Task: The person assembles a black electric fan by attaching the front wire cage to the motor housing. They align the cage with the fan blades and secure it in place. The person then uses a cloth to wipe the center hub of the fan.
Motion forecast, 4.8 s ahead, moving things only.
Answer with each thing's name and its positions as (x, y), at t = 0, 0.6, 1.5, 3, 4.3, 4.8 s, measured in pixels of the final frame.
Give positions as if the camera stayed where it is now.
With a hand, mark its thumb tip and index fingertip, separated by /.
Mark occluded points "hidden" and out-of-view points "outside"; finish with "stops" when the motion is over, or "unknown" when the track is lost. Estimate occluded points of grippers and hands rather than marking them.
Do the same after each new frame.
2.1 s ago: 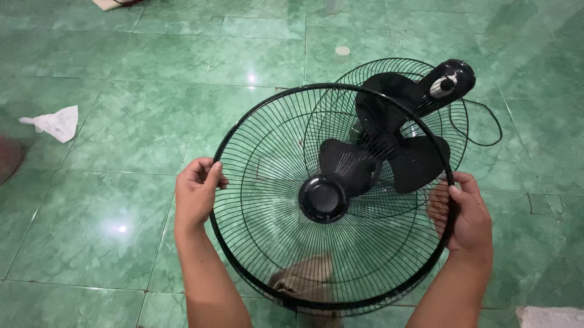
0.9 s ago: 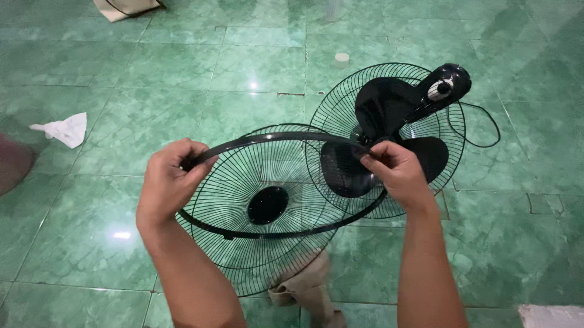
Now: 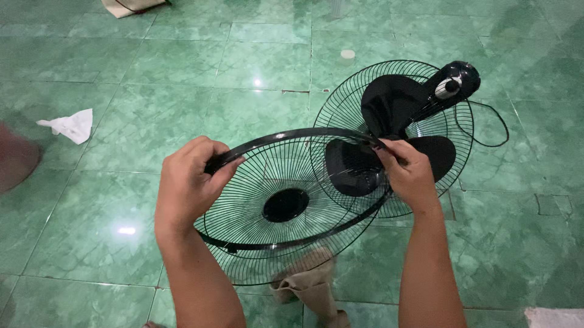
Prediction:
black wire front fan cage with rim: (287, 202) (296, 185) (307, 220) (282, 170) (268, 158) (248, 152)
left hand: (241, 160)/(224, 156) (224, 140)/(211, 136) (227, 152)/(223, 149) (185, 134)/(167, 143) (189, 116)/(186, 112) (243, 120)/(224, 108)
right hand: (379, 151)/(374, 142) (396, 165)/(393, 159) (386, 157)/(394, 173) (408, 136)/(404, 154) (341, 182)/(340, 163) (291, 202)/(299, 174)

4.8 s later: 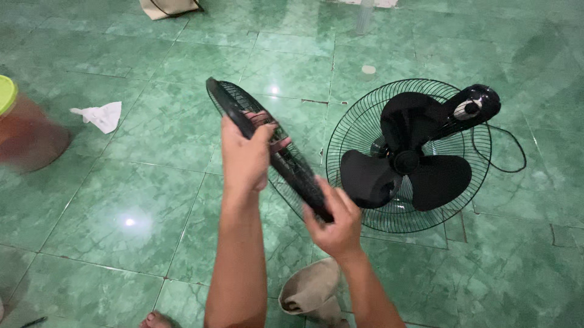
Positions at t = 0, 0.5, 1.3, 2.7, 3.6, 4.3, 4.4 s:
black wire front fan cage with rim: (272, 153) (247, 132) (303, 141) (351, 144) (349, 128) (338, 145) (337, 147)
left hand: (270, 123)/(253, 110) (136, 162)/(131, 135) (187, 168)/(209, 172) (221, 154)/(227, 136) (232, 143)/(232, 124) (227, 169)/(227, 145) (223, 172)/(224, 146)
right hand: (308, 204)/(318, 178) (330, 191)/(314, 193) (433, 170)/(412, 164) (460, 168)/(444, 173) (462, 160)/(445, 170) (457, 164)/(444, 161) (457, 164)/(443, 161)

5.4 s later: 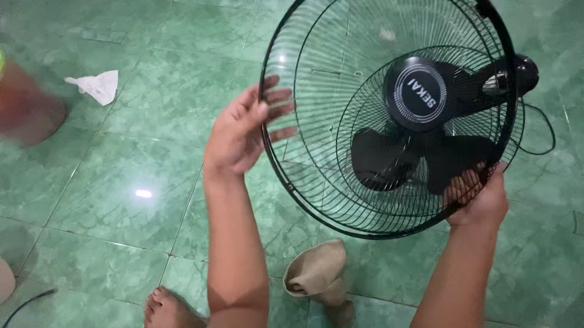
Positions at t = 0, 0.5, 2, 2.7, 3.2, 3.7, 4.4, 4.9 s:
black wire front fan cage with rim: (403, 100) (422, 84) (434, 85) (432, 78) (446, 82) (436, 83) (441, 78) (417, 84)
left hand: (263, 107)/(272, 80) (277, 148)/(279, 130) (276, 141)/(284, 110) (264, 131)/(277, 136) (272, 134)/(283, 134) (268, 132)/(280, 134) (267, 130)/(278, 126) (258, 127)/(269, 127)
right hand: (506, 168)/(480, 170) (542, 171)/(503, 188) (537, 182)/(506, 182) (549, 184)/(503, 198) (582, 196)/(529, 189) (583, 197)/(532, 185) (566, 189)/(524, 175) (517, 174)/(485, 183)

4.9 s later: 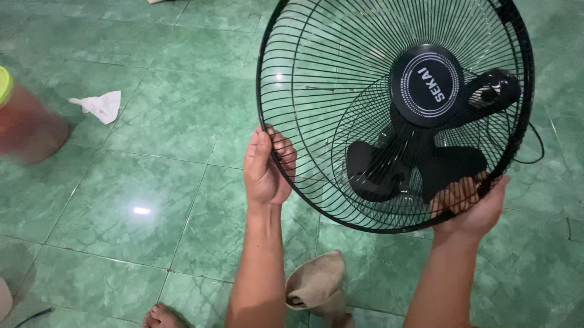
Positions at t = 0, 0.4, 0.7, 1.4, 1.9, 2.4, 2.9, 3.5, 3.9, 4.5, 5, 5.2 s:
black wire front fan cage with rim: (411, 93) (316, 87) (287, 106) (346, 161) (361, 178) (384, 196) (405, 209) (412, 224) (408, 233) (406, 241) (416, 242) (419, 240)
left hand: (262, 134)/(271, 134) (190, 141)/(202, 135) (146, 172)/(159, 169) (201, 183)/(214, 180) (221, 181)/(231, 182) (235, 190)/(246, 193) (251, 176)/(261, 181) (274, 157)/(278, 172) (293, 136)/(291, 154) (349, 155)/(335, 161) (409, 184)/(390, 184) (424, 176)/(394, 178)
right hand: (510, 177)/(480, 186) (410, 160)/(389, 161) (400, 150)/(376, 153) (474, 127)/(455, 130) (513, 130)/(485, 131) (525, 121)/(511, 111) (542, 97)/(523, 115) (553, 117)/(548, 149) (548, 143)/(539, 168) (501, 174)/(497, 173) (459, 191)/(465, 179) (473, 184)/(484, 165)

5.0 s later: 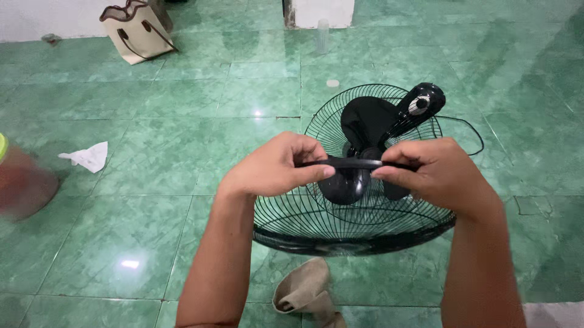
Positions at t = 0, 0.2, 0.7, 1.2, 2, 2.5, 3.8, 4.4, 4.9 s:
black wire front fan cage with rim: (349, 221) (348, 218) (341, 194) (339, 188) (320, 211) (325, 224) (324, 217) (319, 217) (268, 177)
left hand: (331, 175)/(319, 177) (338, 166)/(318, 171) (271, 150)/(258, 156) (243, 167)/(234, 172) (239, 188)/(232, 190) (239, 178)/(236, 185) (316, 164)/(309, 156) (318, 163)/(304, 162) (167, 140)/(135, 139)
right hand: (376, 176)/(381, 166) (381, 168)/(386, 152) (444, 150)/(444, 124) (435, 162)/(446, 136) (392, 180)/(400, 167) (387, 166)/(394, 156) (350, 166)/(351, 154) (341, 162)/(343, 151) (304, 169)/(317, 157)

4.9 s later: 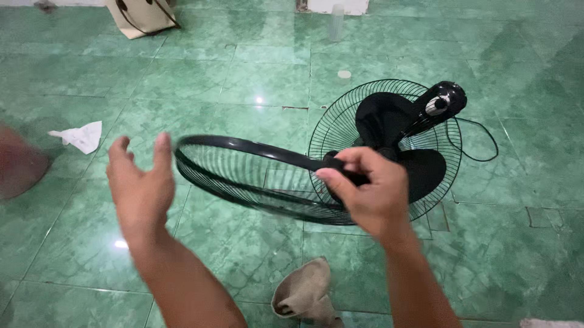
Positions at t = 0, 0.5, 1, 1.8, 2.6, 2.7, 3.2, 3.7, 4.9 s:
black wire front fan cage with rim: (278, 182) (262, 168) (224, 114) (262, 119) (263, 93) (262, 91) (283, 88) (293, 88) (300, 75)
left hand: (169, 136)/(136, 133) (153, 185)/(174, 173) (160, 209)/(132, 159) (192, 209)/(151, 157) (193, 197)/(133, 154) (194, 195)/(133, 150) (195, 181)/(144, 133) (271, 188)/(242, 155) (254, 165)/(239, 149)
right hand: (319, 175)/(333, 162) (250, 255)/(276, 229) (338, 146)/(339, 135) (354, 156)/(373, 160) (339, 154)/(360, 162) (339, 152)/(359, 159) (334, 163)/(346, 172) (340, 165)/(352, 168) (318, 168)/(332, 172)

